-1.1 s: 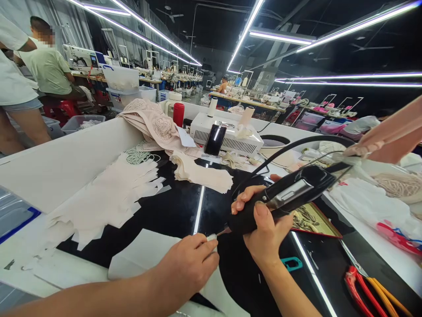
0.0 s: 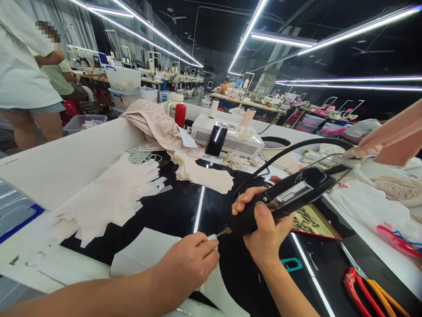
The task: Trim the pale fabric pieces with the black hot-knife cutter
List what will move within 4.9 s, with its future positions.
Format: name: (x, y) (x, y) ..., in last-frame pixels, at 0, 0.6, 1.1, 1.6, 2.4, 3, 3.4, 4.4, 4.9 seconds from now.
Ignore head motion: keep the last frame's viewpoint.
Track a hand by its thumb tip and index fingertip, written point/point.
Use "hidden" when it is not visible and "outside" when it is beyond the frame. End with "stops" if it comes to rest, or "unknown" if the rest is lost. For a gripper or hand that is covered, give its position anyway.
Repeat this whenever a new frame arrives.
black hot-knife cutter: (286, 195) (280, 195) (277, 198) (288, 202) (332, 236) (322, 235) (320, 230) (322, 231) (324, 232)
pale fabric piece: (158, 259) (158, 259) (158, 259) (161, 254) (165, 246) (167, 243) stops
right hand: (254, 198)/(270, 181) (249, 197)/(269, 179) (245, 199)/(263, 181) (256, 202)/(275, 186) (289, 235)/(308, 215) (282, 231)/(304, 223) (281, 230)/(302, 224) (280, 231)/(304, 229) (282, 231)/(304, 220)

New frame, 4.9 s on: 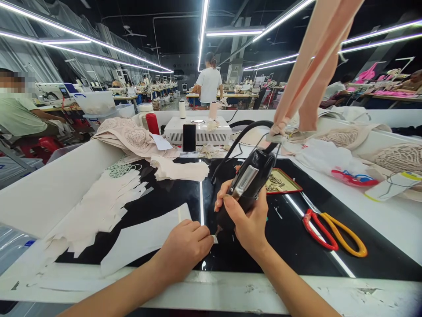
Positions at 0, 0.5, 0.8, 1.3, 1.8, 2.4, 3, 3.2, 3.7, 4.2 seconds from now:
black hot-knife cutter: (247, 183) (252, 187) (250, 186) (250, 194) (254, 190) (255, 189) (246, 184) (236, 183) (235, 184) (244, 186)
left hand: (211, 237)/(205, 248) (211, 238)/(207, 246) (210, 239)/(210, 245) (203, 234)/(202, 243) (201, 235)/(203, 241) (201, 238)/(200, 245) (199, 244)/(198, 252) (201, 246)/(198, 252) (201, 246)/(198, 253) (200, 249)/(201, 253)
right hand: (221, 192)/(236, 180) (225, 196)/(241, 190) (223, 197)/(238, 189) (226, 198)/(236, 187) (228, 197)/(241, 178) (228, 198)/(242, 183) (220, 191)/(236, 171) (211, 192)/(228, 172) (211, 191)/(226, 174) (219, 193)/(235, 177)

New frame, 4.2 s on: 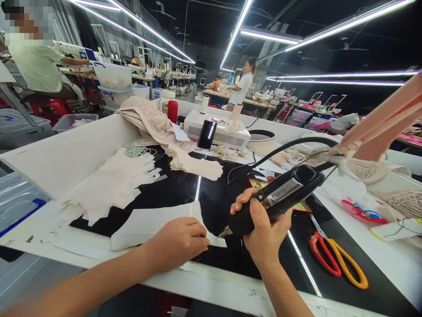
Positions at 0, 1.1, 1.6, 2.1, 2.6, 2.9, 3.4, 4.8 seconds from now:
black hot-knife cutter: (279, 195) (290, 207) (285, 207) (281, 191) (269, 184) (264, 179) (259, 182) hidden
pale fabric piece: (160, 222) (161, 223) (160, 222) (181, 221) (180, 242) (180, 241) (176, 241) (173, 246)
left hand: (207, 244)/(207, 247) (206, 248)/(207, 249) (206, 249)/(207, 250) (189, 230)/(191, 235) (199, 230)/(208, 221) (203, 240)/(214, 224) (200, 241)/(208, 226) (198, 248)/(217, 223)
right hand: (250, 196)/(267, 184) (253, 207)/(272, 190) (252, 206)/(271, 189) (254, 190)/(269, 185) (244, 182)/(256, 182) (241, 180)/(253, 177) (238, 182)/(249, 177) unknown

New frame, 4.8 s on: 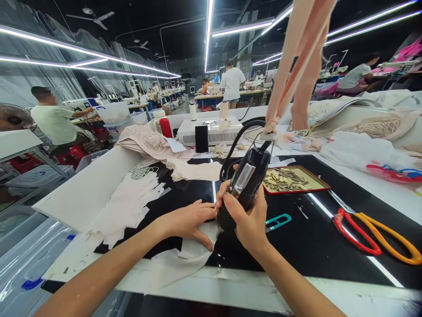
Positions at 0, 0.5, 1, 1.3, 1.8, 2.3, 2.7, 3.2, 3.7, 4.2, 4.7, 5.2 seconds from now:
black hot-knife cutter: hidden (246, 189) (247, 187) (247, 185) (251, 182) (258, 188) (253, 185) (223, 163) (220, 165) (225, 167) (229, 167) (231, 169)
left hand: (213, 253)/(227, 223) (214, 246)/(219, 224) (198, 239)/(206, 241) (187, 224)/(200, 226) (197, 217)/(206, 219) (198, 221)/(204, 224) (195, 223)/(204, 225) (195, 225)/(203, 226) (195, 226)/(204, 225) (193, 224)/(203, 225) (194, 224)/(202, 225) (200, 230)/(206, 232)

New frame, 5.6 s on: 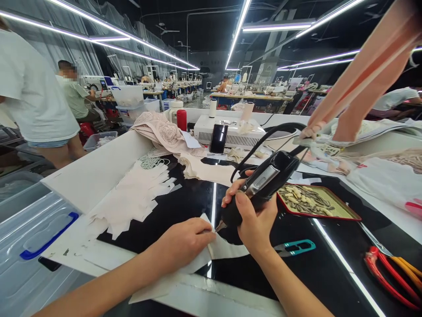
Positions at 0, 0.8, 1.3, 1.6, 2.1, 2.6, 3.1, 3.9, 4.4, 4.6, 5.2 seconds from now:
black hot-knife cutter: (262, 184) (289, 189) (303, 203) (306, 205) (295, 198) (279, 196) (273, 191) (281, 186) (328, 181) stops
pale fabric piece: (189, 262) (190, 265) (186, 251) (187, 250) (187, 245) (186, 243) (185, 243) (197, 258) (189, 261) (193, 249) (211, 165)
left hand: (206, 238)/(214, 240) (208, 239)/(215, 241) (221, 244)/(226, 249) (220, 248)/(227, 250) (217, 256)/(226, 255) (214, 257)/(227, 253) (213, 254)/(226, 252) (214, 238)/(217, 239) (211, 209)/(210, 215) (209, 190)/(208, 192) (199, 151)/(197, 150)
right hand: (233, 189)/(246, 180) (254, 194)/(267, 183) (272, 209)/(286, 195) (275, 212)/(291, 198) (267, 205)/(282, 191) (254, 201)/(266, 195) (247, 198)/(259, 190) (261, 191)/(269, 182) unknown

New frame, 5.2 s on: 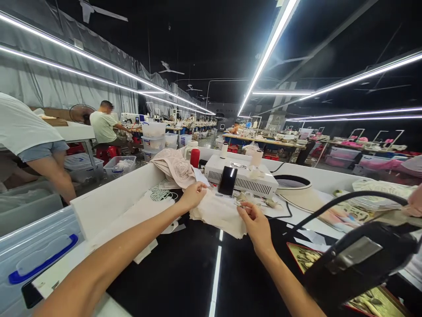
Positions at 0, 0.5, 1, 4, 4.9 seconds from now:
pale fabric piece: (219, 211) (219, 214) (209, 221) stops
pale fabric piece: hidden hidden hidden (222, 272) (208, 284)
left hand: (209, 190)/(207, 188) (206, 201)/(204, 196) (163, 199)/(161, 194) (222, 300)/(212, 289) outside
right hand: (239, 206)/(239, 205) (233, 205)/(236, 204) (222, 220)/(219, 218) (226, 267)/(219, 256) (242, 268)/(228, 258)

